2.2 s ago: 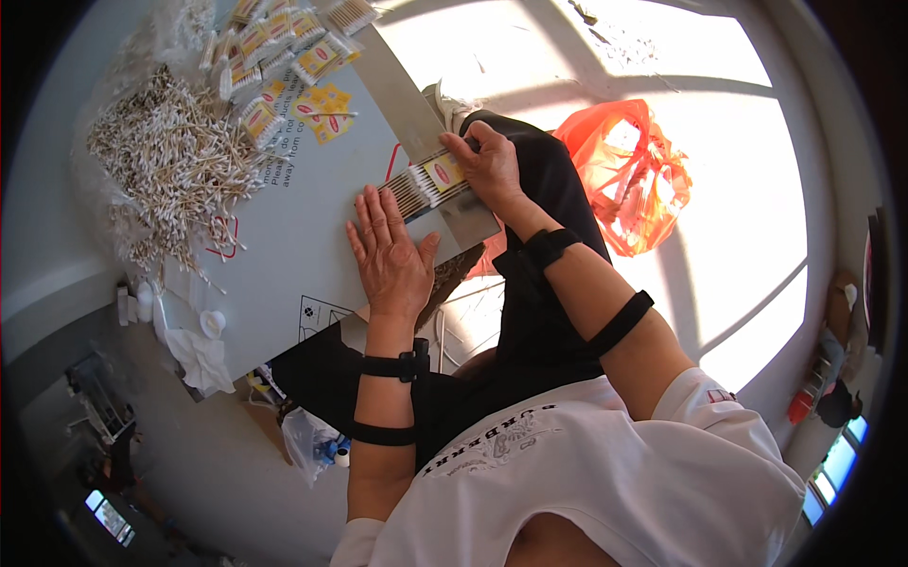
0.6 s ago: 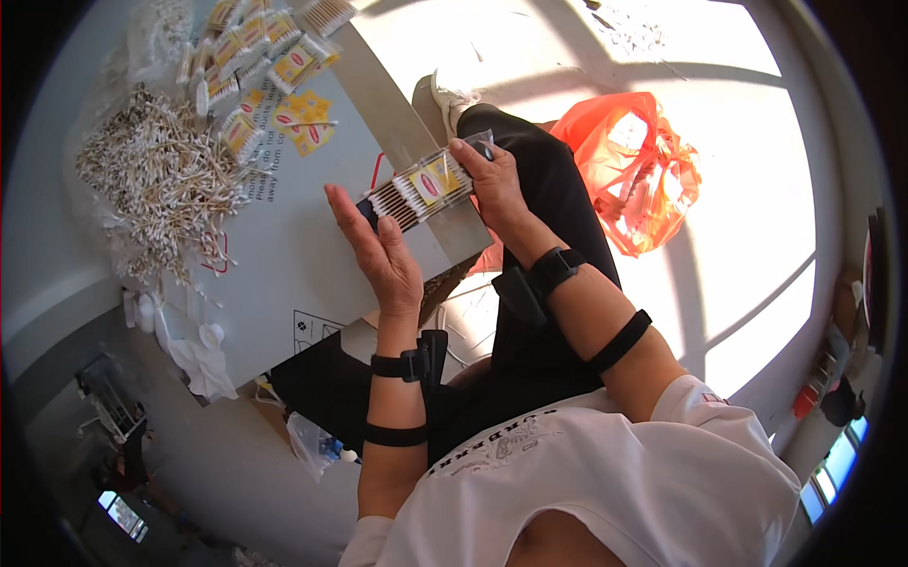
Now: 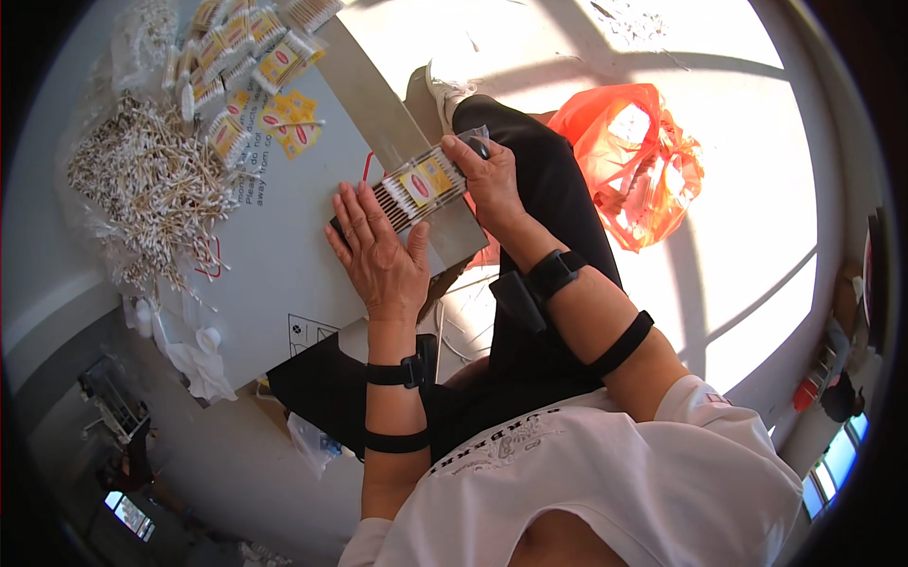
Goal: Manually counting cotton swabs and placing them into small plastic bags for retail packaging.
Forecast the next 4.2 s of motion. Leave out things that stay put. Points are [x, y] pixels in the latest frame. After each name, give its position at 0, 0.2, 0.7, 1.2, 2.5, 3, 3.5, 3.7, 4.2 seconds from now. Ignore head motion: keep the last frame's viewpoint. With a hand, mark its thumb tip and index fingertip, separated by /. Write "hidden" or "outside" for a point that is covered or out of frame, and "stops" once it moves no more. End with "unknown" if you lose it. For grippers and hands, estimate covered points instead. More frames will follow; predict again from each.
bunch of cotton swabs: [396, 200] [398, 200] [401, 198] [405, 195] [410, 195] [414, 192] [410, 195] [409, 194] [401, 199]

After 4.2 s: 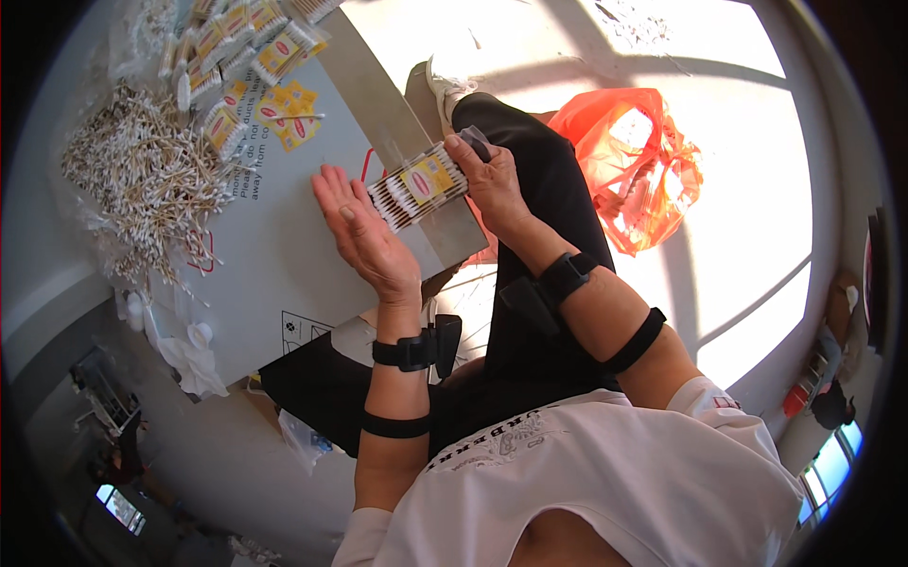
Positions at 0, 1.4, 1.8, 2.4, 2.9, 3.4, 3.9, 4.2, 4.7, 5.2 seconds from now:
bunch of cotton swabs: [400, 197] [421, 185] [422, 184] [424, 183] [423, 182] [426, 180] [425, 181] [416, 184] [424, 183] [416, 184]
left hand: [344, 208]/[316, 174] [365, 189]/[341, 151] unknown
right hand: [447, 136]/[438, 158] [446, 139]/[442, 168] [444, 142]/[435, 163] [447, 139]/[436, 163] [442, 141]/[431, 163] [459, 136]/[438, 167] [429, 145]/[418, 171] [430, 141]/[418, 173] [439, 136]/[425, 174] [438, 134]/[423, 173]

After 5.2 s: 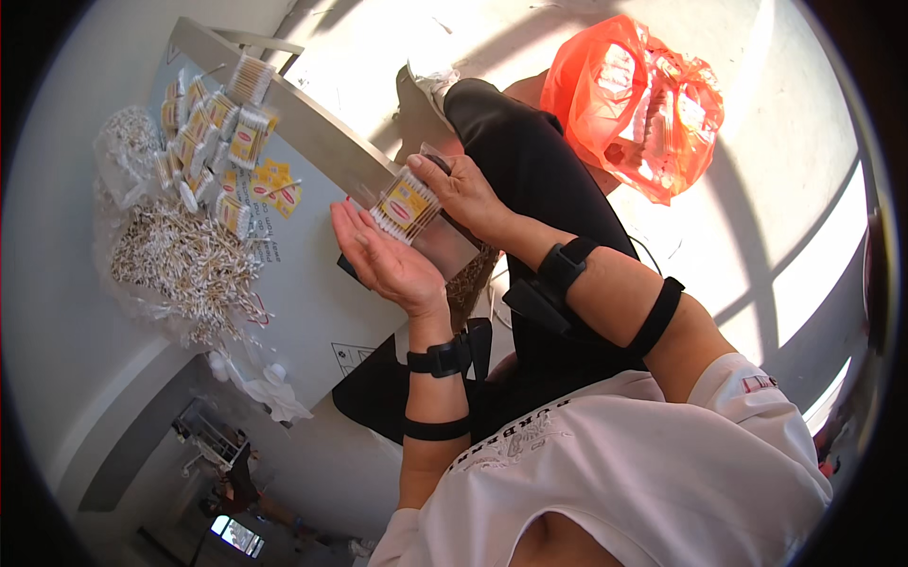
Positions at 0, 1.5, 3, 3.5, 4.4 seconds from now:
small clear plastic bag with yellow label: [410, 201] [384, 224] stops
single cotton swab: [282, 187] [282, 187] [282, 187] [263, 217] [248, 366]
right hand: [409, 156]/[414, 192] [274, 231]/[271, 217] [410, 325]/[401, 318] [311, 188]/[311, 180] [245, 232]/[249, 222]

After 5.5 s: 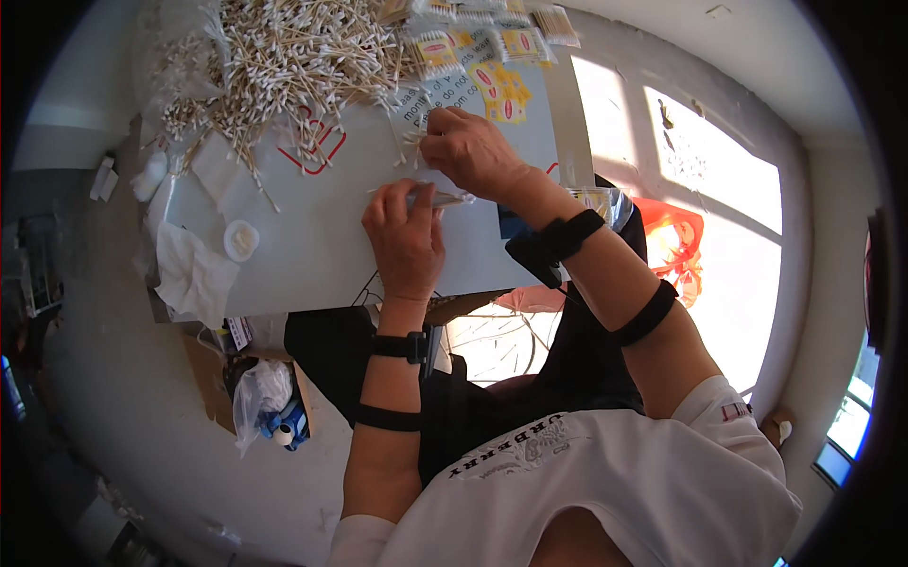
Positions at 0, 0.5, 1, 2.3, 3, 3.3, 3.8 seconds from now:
left hand: [437, 212]/[434, 187] [436, 216]/[424, 192] [428, 212]/[426, 192] [437, 216]/[432, 203] stops
right hand: [436, 157]/[437, 157] [462, 198]/[464, 189] [462, 184]/[465, 177] [439, 188]/[446, 182] [429, 178]/[434, 172] [493, 244]/[498, 240] [446, 153]/[450, 149]

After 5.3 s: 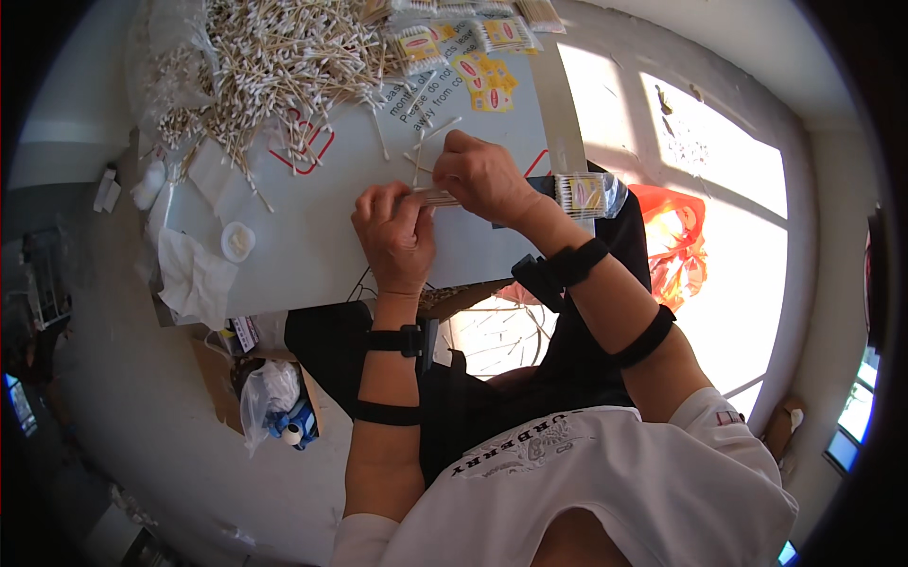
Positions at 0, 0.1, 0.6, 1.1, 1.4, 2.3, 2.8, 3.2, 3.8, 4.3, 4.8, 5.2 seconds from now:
bunch of cotton swabs: [434, 197] [436, 197] [437, 198] [441, 195] [445, 193] [440, 197] [442, 195] [438, 196] [448, 208] [447, 196] [446, 184] [453, 192]
left hand: [428, 209]/[425, 198] [428, 211]/[424, 198] [428, 210]/[421, 198] [428, 209]/[419, 190] [429, 207]/[422, 186] [429, 210]/[418, 188] [430, 209]/[421, 187] [430, 210]/[421, 190] [465, 224]/[423, 174] unknown
right hand: [443, 182]/[448, 179] [446, 178]/[449, 176] [437, 170]/[441, 164] [436, 149]/[437, 149] [440, 155]/[438, 152] [481, 196]/[487, 190] [420, 153]/[409, 140] [394, 144]/[394, 141] [465, 160]/[466, 153] [422, 132]/[429, 124] [464, 146]/[453, 134] [490, 162]/[480, 140]

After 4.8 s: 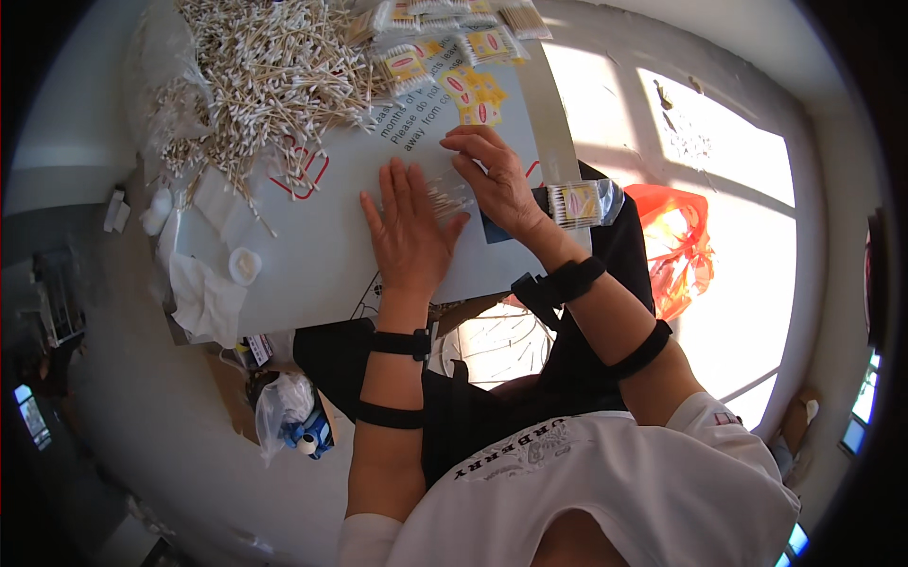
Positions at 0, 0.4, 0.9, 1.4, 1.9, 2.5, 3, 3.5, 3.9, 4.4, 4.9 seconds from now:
bunch of cotton swabs: [443, 200] [449, 208] [448, 203] [446, 204] [449, 190] [444, 204] [458, 208] [457, 220] hidden hidden hidden
left hand: [461, 218]/[413, 170] [455, 221]/[412, 175] [415, 193]/[393, 159] [451, 247]/[451, 224] [464, 219]/[431, 165] [396, 199]/[375, 170] [453, 210]/[416, 170] [472, 239]/[443, 186] [475, 242]/[445, 195] [497, 265]/[473, 214] [522, 261]/[498, 206]
right hand: [456, 162]/[445, 152] [482, 177]/[472, 156] [473, 172]/[463, 152] [499, 175]/[489, 157] [494, 179]/[479, 164] [475, 172]/[463, 155] [481, 181]/[471, 154] [474, 233]/[462, 203] [477, 232]/[461, 205] [499, 248]/[489, 222] [521, 244]/[509, 218]

